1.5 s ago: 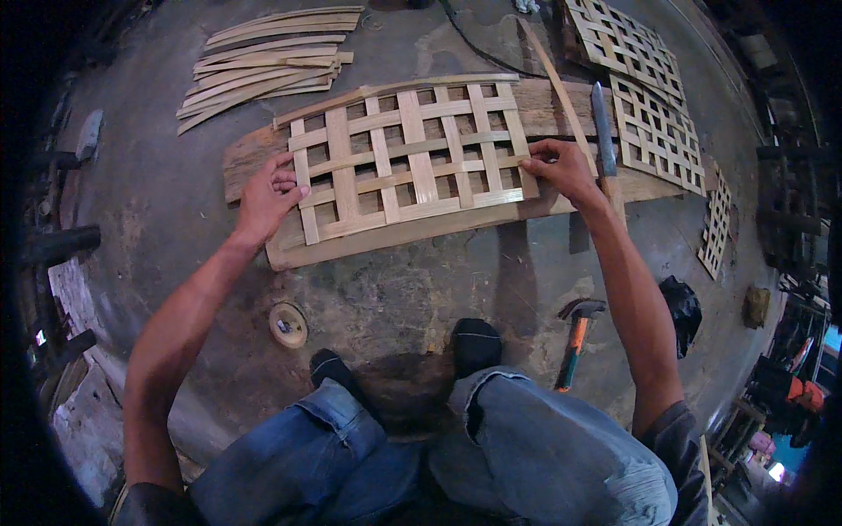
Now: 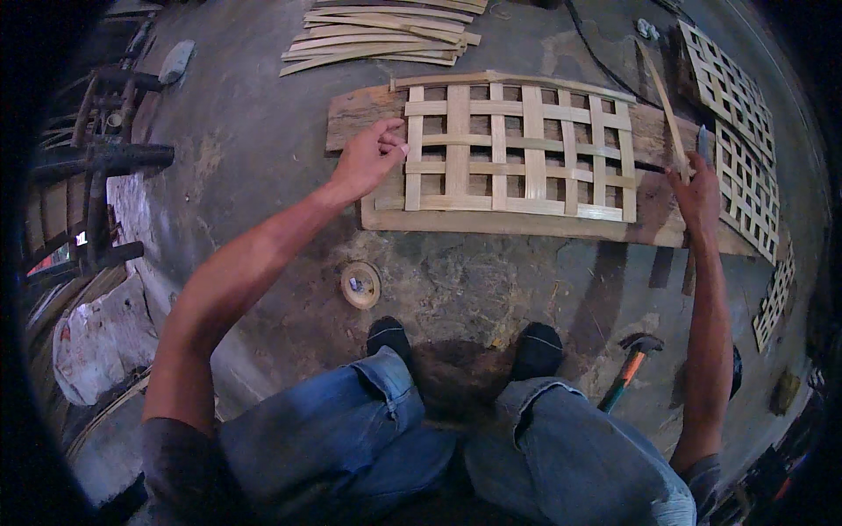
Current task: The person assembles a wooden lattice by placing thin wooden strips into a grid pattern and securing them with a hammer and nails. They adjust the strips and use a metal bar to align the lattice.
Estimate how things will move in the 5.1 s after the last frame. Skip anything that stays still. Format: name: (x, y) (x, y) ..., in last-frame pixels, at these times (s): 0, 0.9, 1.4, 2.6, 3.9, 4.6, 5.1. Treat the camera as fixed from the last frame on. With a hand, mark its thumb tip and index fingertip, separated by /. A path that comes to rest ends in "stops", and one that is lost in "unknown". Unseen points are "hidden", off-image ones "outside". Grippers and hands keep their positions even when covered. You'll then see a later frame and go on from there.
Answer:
long flat strip with a dark face: (668, 112) (504, 195) (521, 194) (517, 201) stops
left hand: (407, 150)/(401, 124) (372, 162)/(384, 151) (386, 203)/(387, 185) (397, 142)/(394, 137) (382, 203)/(385, 177) (376, 211)/(381, 189) (380, 208)/(383, 190)
right hand: (674, 170)/(691, 153) (617, 239)/(610, 229) (644, 227)/(644, 204) (645, 181)/(644, 177) (650, 226)/(650, 205) (642, 226)/(643, 208) (643, 228)/(643, 211)

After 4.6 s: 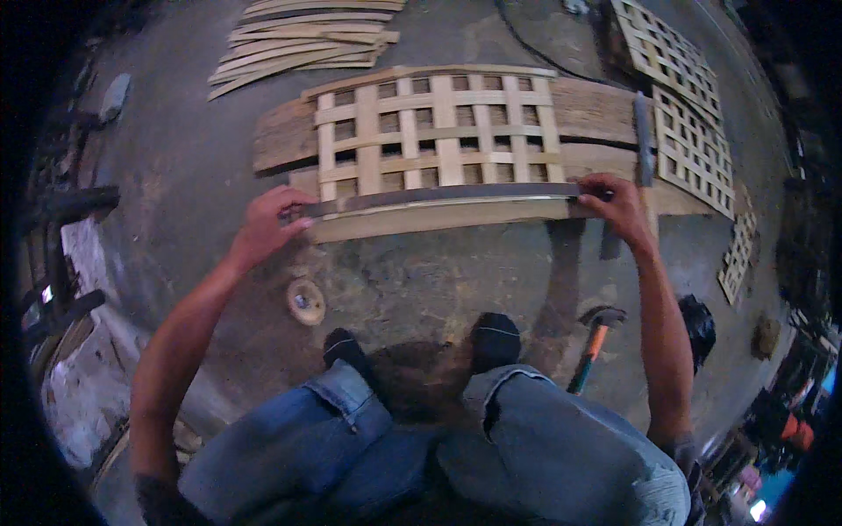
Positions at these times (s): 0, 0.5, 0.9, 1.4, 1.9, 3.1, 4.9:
woven bamboo lattice panel: (439, 135) (439, 135) (439, 135) (439, 135) (439, 135) (439, 137) (437, 37)
large knife with wooden handle: (645, 168) (645, 168) (645, 168) (645, 168) (645, 168) (643, 177) (252, 100)
long flat strip with a dark face: (445, 193) (443, 194) (441, 196) (440, 196) (439, 196) (460, 291) (460, 291)
left hand: (306, 224)/(309, 201) (309, 221)/(310, 202) (310, 220)/(309, 202) (312, 221)/(309, 203) (313, 220)/(309, 204) (326, 153)/(353, 136) (296, 82)/(299, 74)
right hand: (582, 201)/(581, 182) (584, 202)/(581, 185) (584, 203)/(582, 186) (586, 203)/(583, 185) (586, 202)/(584, 188) (644, 216)/(663, 208) (441, 173)/(395, 77)

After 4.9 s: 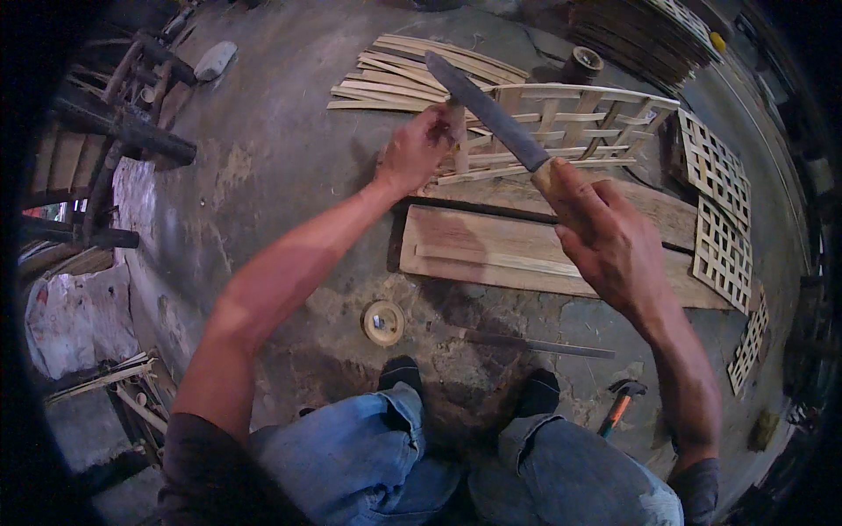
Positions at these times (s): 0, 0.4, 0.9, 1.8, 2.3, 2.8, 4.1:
woven bamboo lattice panel: (559, 129) (561, 125) (534, 132) (532, 136) (578, 136) (574, 144) (537, 209)
large knife with wooden handle: (524, 147) (515, 131) (537, 111) (550, 113) (530, 160) (711, 246) (691, 272)
left hand: (451, 127)/(448, 121) (459, 119)/(443, 124) (458, 124)/(445, 127) (469, 125)/(456, 126) (474, 122)/(461, 122) (473, 131)/(459, 130) (441, 223)/(450, 209)
right hand: (568, 236)/(562, 163) (564, 219)/(556, 138) (565, 227)/(565, 138) (573, 238)/(576, 145) (565, 260)/(565, 177) (699, 293)/(718, 270) (625, 252)/(625, 231)

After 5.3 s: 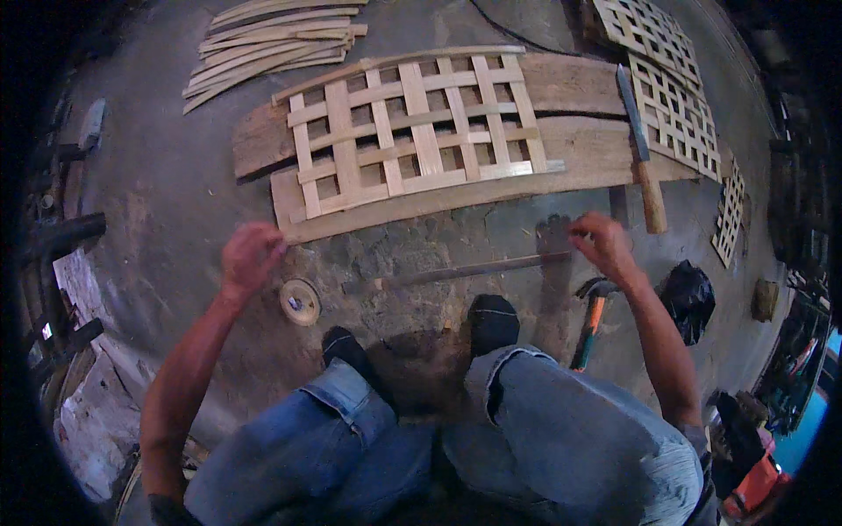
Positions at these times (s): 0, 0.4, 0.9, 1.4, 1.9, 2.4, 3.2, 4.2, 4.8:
long flat strip with a dark face: (474, 270) (474, 270) (474, 270) (474, 270) (474, 270) (474, 270) (474, 270) (455, 273) (438, 201)
left hand: (284, 249)/(282, 233) (343, 296)/(345, 278) (299, 152)/(294, 148) (310, 157)/(302, 146) (303, 167)/(295, 149) (311, 169)/(304, 146) (314, 228)/(308, 209) (341, 305)/(344, 279) (300, 250)/(298, 229)
right hand: (574, 240)/(572, 226) (568, 258)/(565, 242) (543, 120)/(541, 115) (540, 122)/(539, 116) (545, 129)/(545, 120) (541, 131)/(541, 120) (575, 195)/(577, 186) (573, 270)/(569, 252) (583, 193)/(580, 175)

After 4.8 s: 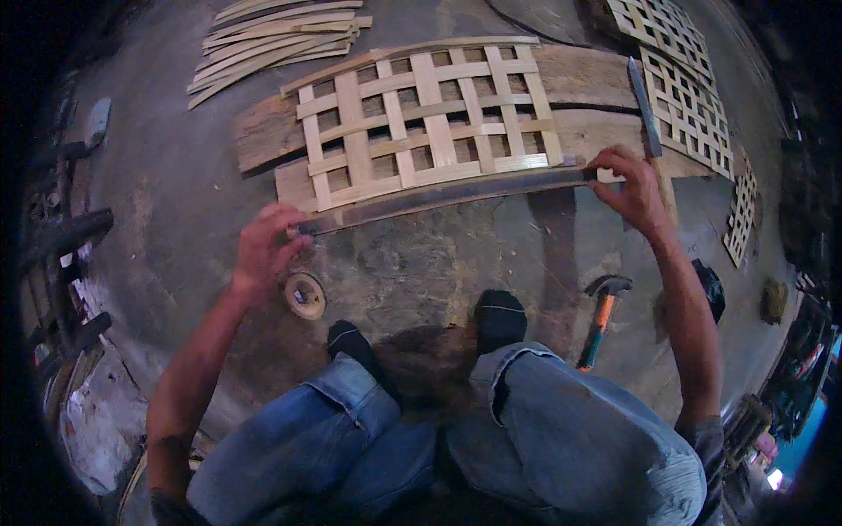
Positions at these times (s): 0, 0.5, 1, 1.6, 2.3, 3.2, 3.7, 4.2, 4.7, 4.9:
long flat strip with a dark face: (445, 193) (429, 176) (429, 177) (431, 177) stops
left hand: (303, 244)/(301, 222) (304, 218)/(301, 196) (306, 220)/(302, 198) (310, 219)/(303, 200) (304, 222)/(304, 198) (241, 212)/(242, 196) (218, 200)/(217, 189) (227, 200)/(226, 189) (223, 199)/(221, 190) (230, 193)/(228, 185)
right hand: (593, 186)/(591, 168) (583, 167)/(577, 147) (581, 171)/(575, 149) (583, 170)/(576, 147) (587, 170)/(576, 139) (701, 250)/(710, 244) (691, 306)/(693, 305) (673, 298)/(681, 296) (677, 305)/(681, 302) (688, 311)/(691, 308)

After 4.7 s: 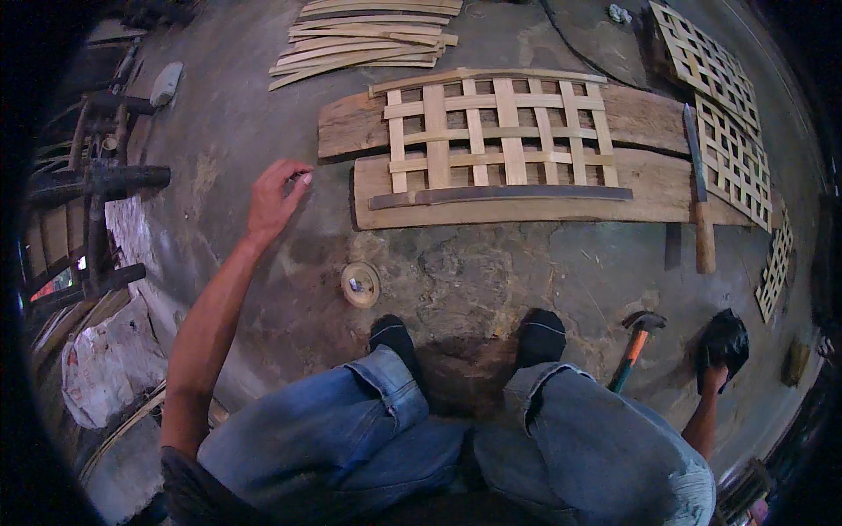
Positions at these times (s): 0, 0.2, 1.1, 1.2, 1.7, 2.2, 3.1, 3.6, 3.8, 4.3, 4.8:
long flat strip with a dark face: (503, 192) (503, 192) (552, 196) (502, 188) (526, 192) (526, 190) (512, 188) (529, 196) (503, 185) (466, 177) (466, 177)
left hand: (312, 176)/(312, 167) (320, 172)/(319, 164) (424, 185)/(425, 174) (403, 190)/(402, 176) (408, 208)/(404, 190) (412, 207)/(408, 192) (398, 211)/(392, 197) (409, 211)/(403, 196) (401, 211)/(395, 195) (297, 310)/(299, 319) (272, 367)/(268, 370)
right hand: (715, 362)/(720, 359) (724, 369)/(728, 367) (763, 199)/(752, 166) (650, 250)/(617, 194) (608, 242)/(589, 187) (605, 247)/(585, 190) outside/(246, 495) (738, 252)/(745, 248) (653, 343)/(658, 348) (640, 356)/(648, 354) (641, 358)/(652, 353)

